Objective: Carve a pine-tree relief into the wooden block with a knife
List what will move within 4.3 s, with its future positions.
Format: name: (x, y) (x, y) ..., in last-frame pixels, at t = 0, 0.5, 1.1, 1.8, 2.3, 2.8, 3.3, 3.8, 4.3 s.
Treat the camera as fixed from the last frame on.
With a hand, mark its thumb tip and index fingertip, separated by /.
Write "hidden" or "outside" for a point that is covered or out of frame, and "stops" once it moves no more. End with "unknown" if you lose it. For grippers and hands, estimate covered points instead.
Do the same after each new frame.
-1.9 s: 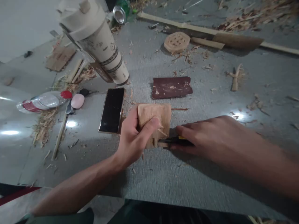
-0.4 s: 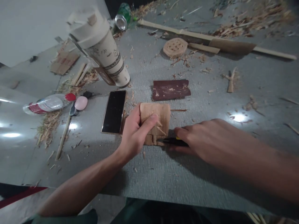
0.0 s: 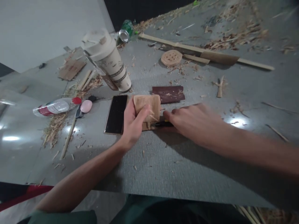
carved wooden block: (147, 113) (145, 112) (146, 115) (149, 118) (155, 123) (157, 125) (153, 120) (147, 117) (148, 116)
yellow and black utility knife: (170, 124) (170, 132) (171, 128) (171, 133) (175, 136) (176, 138) (172, 146) (171, 129) (169, 135)
left hand: (151, 104)/(148, 102) (149, 99)/(145, 101) (149, 104)/(146, 105) (152, 106)/(149, 108) (161, 111)/(156, 114) (162, 115)/(156, 116) (156, 109)/(151, 113) (150, 104)/(147, 104) (150, 104)/(148, 104)
right hand: (166, 124)/(173, 119) (164, 133)/(174, 130) (162, 130)/(173, 127) (163, 135)/(176, 134) (170, 140)/(178, 134) (168, 142)/(179, 136) (166, 152)/(174, 142) (163, 133)/(177, 129) (163, 137)/(174, 133)

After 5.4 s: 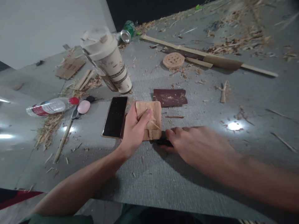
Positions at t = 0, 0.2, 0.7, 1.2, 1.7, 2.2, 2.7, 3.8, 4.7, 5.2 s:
carved wooden block: (149, 121) (149, 121) (150, 122) (151, 123) (152, 123) (152, 123) (152, 124) (153, 124) (156, 127) (156, 127)
left hand: (151, 108)/(149, 108) (152, 108)/(149, 109) (153, 109)/(149, 110) (154, 111)/(150, 112) (155, 112)/(150, 114) (155, 112)/(150, 115) (156, 112)/(151, 115) (157, 113)/(151, 116) (161, 116)/(155, 118) (161, 116)/(155, 118)

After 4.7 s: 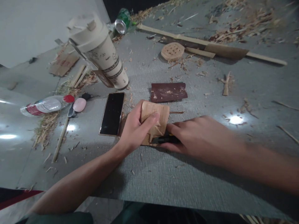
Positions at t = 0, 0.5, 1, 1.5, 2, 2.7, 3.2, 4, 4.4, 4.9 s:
yellow and black utility knife: (173, 139) (173, 139) (173, 140) (173, 140) (173, 139) (173, 139) (172, 146) (171, 144) (172, 140) (172, 138)
right hand: (161, 143)/(175, 136) (162, 144)/(175, 136) (161, 144)/(175, 136) (160, 144)/(175, 137) (160, 144)/(175, 137) (161, 142)/(176, 137) (167, 147)/(176, 142) (163, 146)/(175, 142) (162, 143)/(175, 138) (161, 140)/(174, 138)

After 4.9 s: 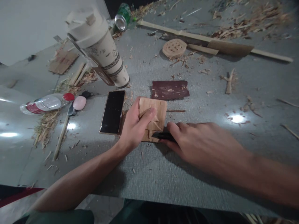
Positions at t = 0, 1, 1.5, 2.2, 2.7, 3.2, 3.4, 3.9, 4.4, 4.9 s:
carved wooden block: (152, 120) (153, 122) (152, 121) (153, 123) (155, 125) (153, 123) (152, 122) stops
yellow and black utility knife: (173, 137) (174, 138) (174, 140) (174, 139) (176, 141) (175, 141) (174, 138) (174, 139) (173, 144) (174, 134)
left hand: (156, 106)/(151, 110) (158, 109)/(153, 103) (159, 106)/(153, 103) (160, 109)/(154, 104) (160, 112)/(156, 105) unknown
right hand: (162, 139)/(175, 137) (164, 142)/(175, 139) (165, 141)/(173, 137) (167, 141)/(174, 137) (166, 143)/(175, 139) (166, 143)/(176, 140) (166, 140)/(175, 137) (166, 141)/(174, 139) (164, 146)/(175, 143) (165, 136)/(175, 133)

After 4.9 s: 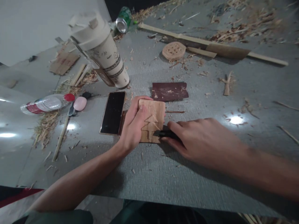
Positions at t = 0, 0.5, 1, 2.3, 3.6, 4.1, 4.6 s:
carved wooden block: (152, 121) (152, 121) (152, 121) (154, 131) stops
yellow and black utility knife: (174, 134) (174, 137) (176, 138) (175, 123) stops
right hand: (165, 137)/(174, 134) (166, 138)/(174, 135) (166, 142)/(175, 137) (177, 123)/(176, 128) (178, 123)/(176, 125) (178, 122)/(175, 122) (180, 123)/(177, 127)

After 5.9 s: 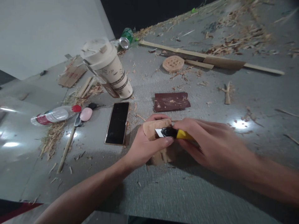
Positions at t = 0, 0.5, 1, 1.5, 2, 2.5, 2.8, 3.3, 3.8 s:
yellow and black utility knife: (179, 134) (178, 135) (178, 132) (179, 130) (178, 131) (177, 131) (177, 131) (177, 130) (185, 121)
left hand: (178, 142)/(168, 121) (179, 141)/(173, 121) (178, 139)/(172, 120) (177, 138)/(172, 122) (179, 150)/(170, 122) (179, 144)/(171, 122) (178, 142)/(171, 122) (177, 135)/(168, 122) (180, 143)/(168, 120)
right hand: (180, 136)/(177, 138) (179, 135)/(178, 137) (176, 135)/(175, 126) (176, 133)/(185, 134) (179, 136)/(184, 136) (179, 135)/(186, 137) (179, 135)/(185, 137) (178, 135)/(183, 135) (182, 125)/(190, 125)

